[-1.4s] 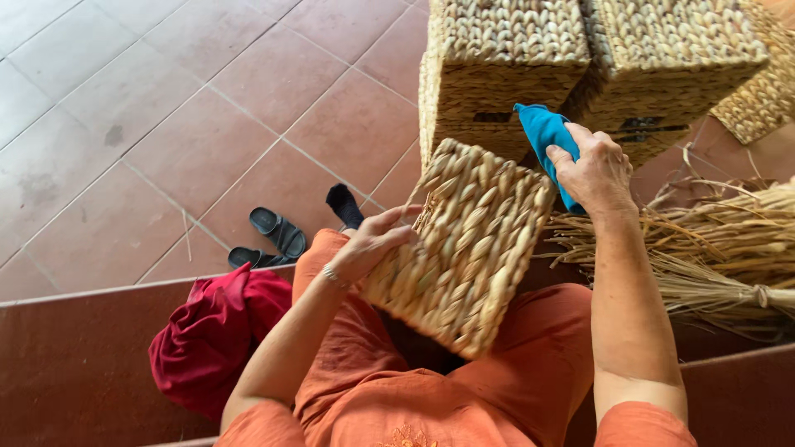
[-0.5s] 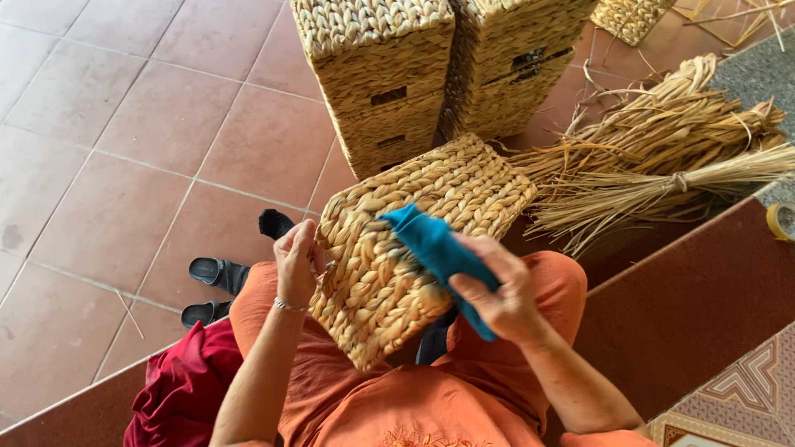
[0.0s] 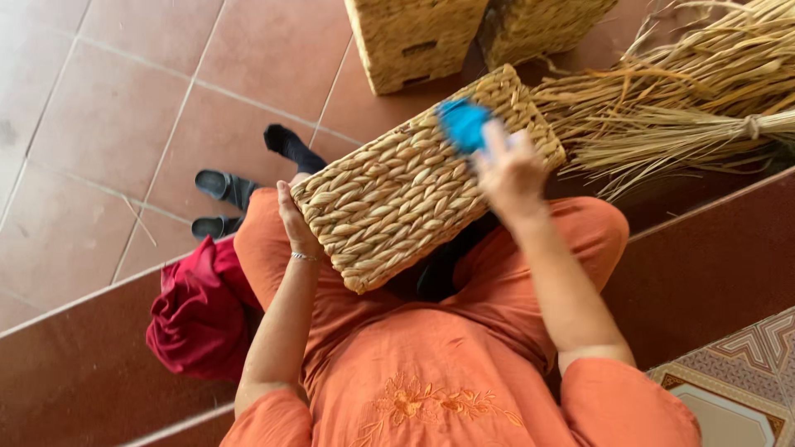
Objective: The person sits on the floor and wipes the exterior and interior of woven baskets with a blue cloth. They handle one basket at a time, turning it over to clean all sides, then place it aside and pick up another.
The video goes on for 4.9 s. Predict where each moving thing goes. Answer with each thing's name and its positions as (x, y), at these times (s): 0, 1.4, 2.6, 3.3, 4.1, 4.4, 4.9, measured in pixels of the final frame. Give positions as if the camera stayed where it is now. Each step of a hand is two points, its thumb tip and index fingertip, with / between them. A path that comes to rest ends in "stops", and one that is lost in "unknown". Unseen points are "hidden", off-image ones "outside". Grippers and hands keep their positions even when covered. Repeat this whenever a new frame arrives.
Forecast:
woven rectangular basket: (422, 180) (424, 191) (415, 199) (476, 120) (418, 165) (431, 165) (468, 137)
blue cloth: (465, 127) (419, 144) (537, 149) (474, 195) (400, 161) (423, 115) (383, 229)
left hand: (280, 184)/(308, 185) (303, 201)/(307, 217) (367, 163)/(356, 176) (348, 167)/(358, 176) (315, 166)/(328, 181) (329, 166)/(337, 186) (349, 149)/(368, 162)
right hand: (479, 150)/(488, 130) (445, 169)/(446, 147) (544, 146)/(542, 139) (472, 241)/(505, 192) (426, 191)/(432, 169) (463, 136)/(459, 135) (421, 249)/(409, 219)

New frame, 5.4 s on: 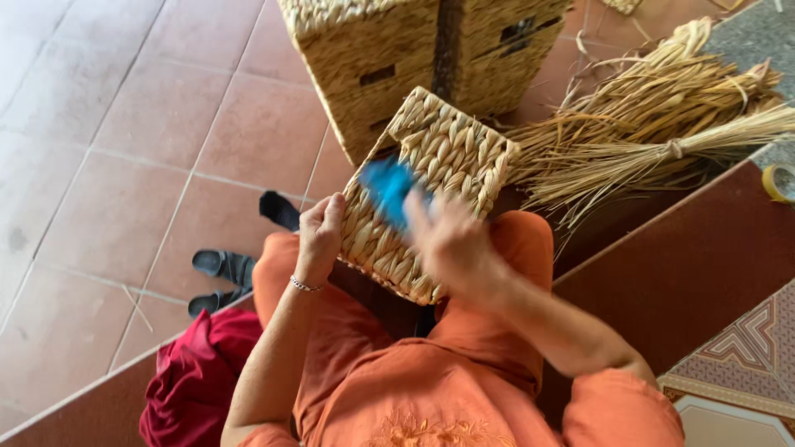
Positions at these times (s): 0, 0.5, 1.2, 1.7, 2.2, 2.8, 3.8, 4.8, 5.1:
woven rectangular basket: (425, 192) (446, 179) (437, 171) (468, 201) (599, 146) (688, 55) (546, 103) (682, 106) (650, 89)
blue cloth: (393, 190) (524, 107) (467, 84) (464, 113) (576, 32) (613, 28) (520, 22) (663, 45) outside
left hand: (338, 196)/(351, 204) (382, 139)/(387, 165) (363, 123)/(367, 126) (396, 183)/(400, 165) (508, 80)/(505, 101) outside/(601, 5) (535, 29)/(512, 51) (632, 78)/(608, 87) (632, 86)/(628, 99)
right hand: (416, 216)/(421, 191) (517, 130)/(542, 109) (457, 127)/(486, 77) (457, 154)/(491, 116) (677, 4)/outside outside outside (743, 53)/(758, 4) (785, 60)/outside

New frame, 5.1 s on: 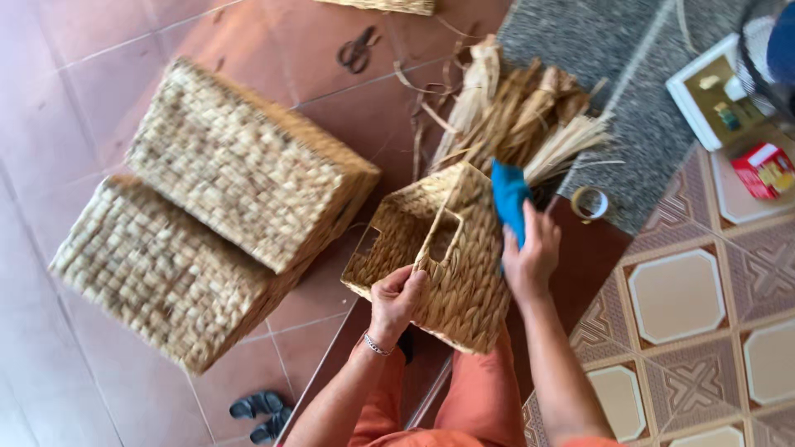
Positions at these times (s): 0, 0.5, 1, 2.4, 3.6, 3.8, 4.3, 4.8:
woven rectangular basket: (432, 258) (353, 319) (311, 368) (250, 426) (335, 353) (338, 344) (342, 343) (343, 334)
blue cloth: (509, 199) (408, 273) (321, 398) (267, 353) (344, 291) (326, 319) (349, 298) (321, 415)
left hand: (417, 274)/(422, 269) (359, 347)/(366, 340) (306, 403)/(313, 395) outside (302, 412)/(314, 388) (304, 411)/(308, 389) (310, 406)/(312, 387) (311, 408)/(313, 390)
right hand: (500, 226)/(518, 202) (410, 289)/(421, 261) (349, 408)/(330, 387) (276, 368)/(272, 345) (339, 293)/(341, 274) (332, 329)/(327, 318) (362, 305)/(355, 299) (343, 408)/(329, 403)

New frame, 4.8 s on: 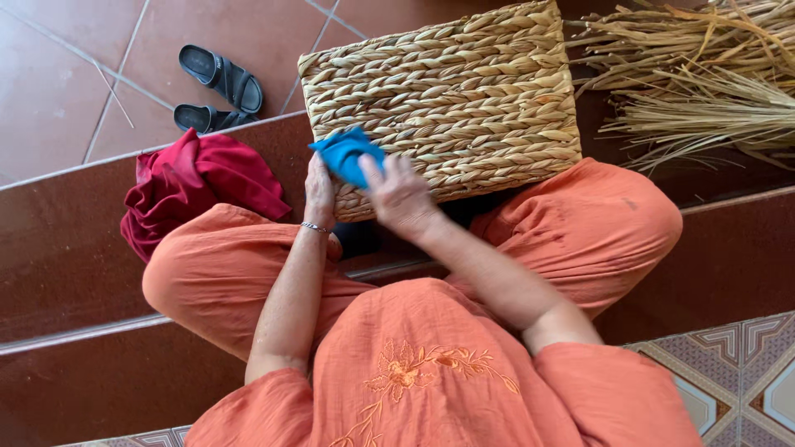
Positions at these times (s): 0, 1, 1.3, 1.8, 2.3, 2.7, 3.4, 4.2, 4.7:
woven rectangular basket: (441, 109) (430, 46) (431, 61) (445, 70) (442, 70) (440, 76) (443, 78) (442, 76) (443, 72)
blue cloth: (348, 156) (604, 28) outside (323, 136) outside outside (390, 84) (402, 2) (326, 134)
left hand: (317, 148)/(328, 138) (333, 164)/(309, 130) (321, 168)/(312, 146) (347, 165)/(312, 145) (338, 157)/(314, 137) (334, 161)/(316, 138) (327, 147)/(310, 125) (313, 105)/(294, 88) (292, 110)/(296, 87)
right hand: (380, 178)/(376, 152) (612, 25)/(602, 20) (652, 16)/outside (366, 154)/(345, 127) (483, 47)/(506, 3) (490, 19)/outside (431, 115)/(423, 83) (433, 36)/(432, 2) (350, 175)/(338, 140)

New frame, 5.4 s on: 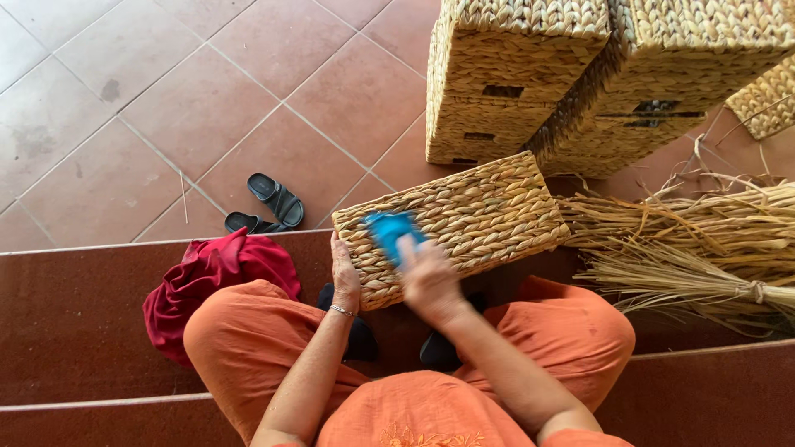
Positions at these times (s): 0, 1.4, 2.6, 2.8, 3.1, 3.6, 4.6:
blue cloth: (394, 235) (526, 193) (434, 189) (542, 175) (560, 197) (572, 244) (527, 247)
left hand: (335, 237)/(340, 221) (340, 248)/(337, 232) (337, 253)/(338, 235) (337, 250)/(337, 236) (342, 238)/(344, 227) (346, 260)/(344, 254) (390, 302)/(377, 281)
right hand: (412, 262)/(415, 238) (507, 225)/(527, 203) (456, 215)/(456, 197) (541, 191)/(556, 173) (564, 195)/(561, 194) (572, 230)/(571, 231) (525, 267)/(539, 251)

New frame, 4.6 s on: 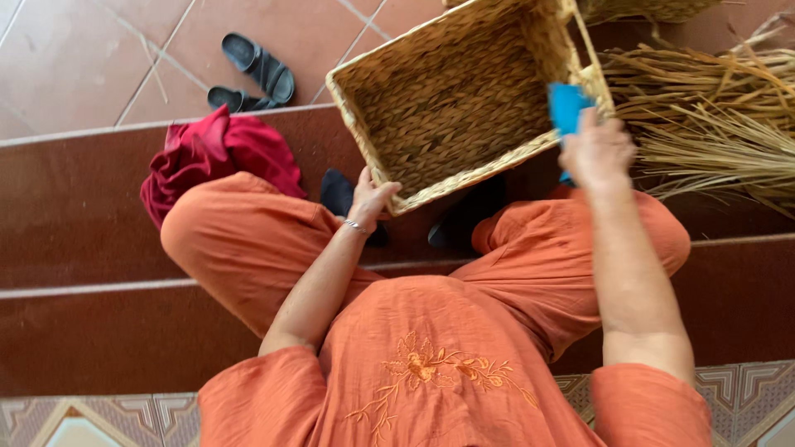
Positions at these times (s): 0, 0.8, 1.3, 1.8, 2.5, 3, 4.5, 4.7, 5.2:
woven rectangular basket: (470, 99) (473, 78) (436, 69) (340, 16) (372, 24) (375, 18) (369, 11) (379, 24) (356, 12)
blue cloth: (568, 114) (392, 155) (399, 119) (434, 47) (337, 130) (304, 83) (338, 119) outside (330, 94)
left hand: (398, 185)/(384, 161) (411, 214)/(394, 176) (376, 169)/(344, 155) (310, 115)/(247, 57) (296, 120)/(278, 75) (295, 110)/(286, 75) (289, 90)/(276, 48) (307, 103)/(293, 64) (287, 89)/(273, 51)
right hand: (561, 140)/(581, 120) (388, 186)/(405, 137) (397, 146)/(396, 112) (437, 92)/(421, 41) (391, 139)/(363, 112) (361, 98)/(337, 66) (383, 141)/(353, 109) outside (385, 107)/(346, 72)

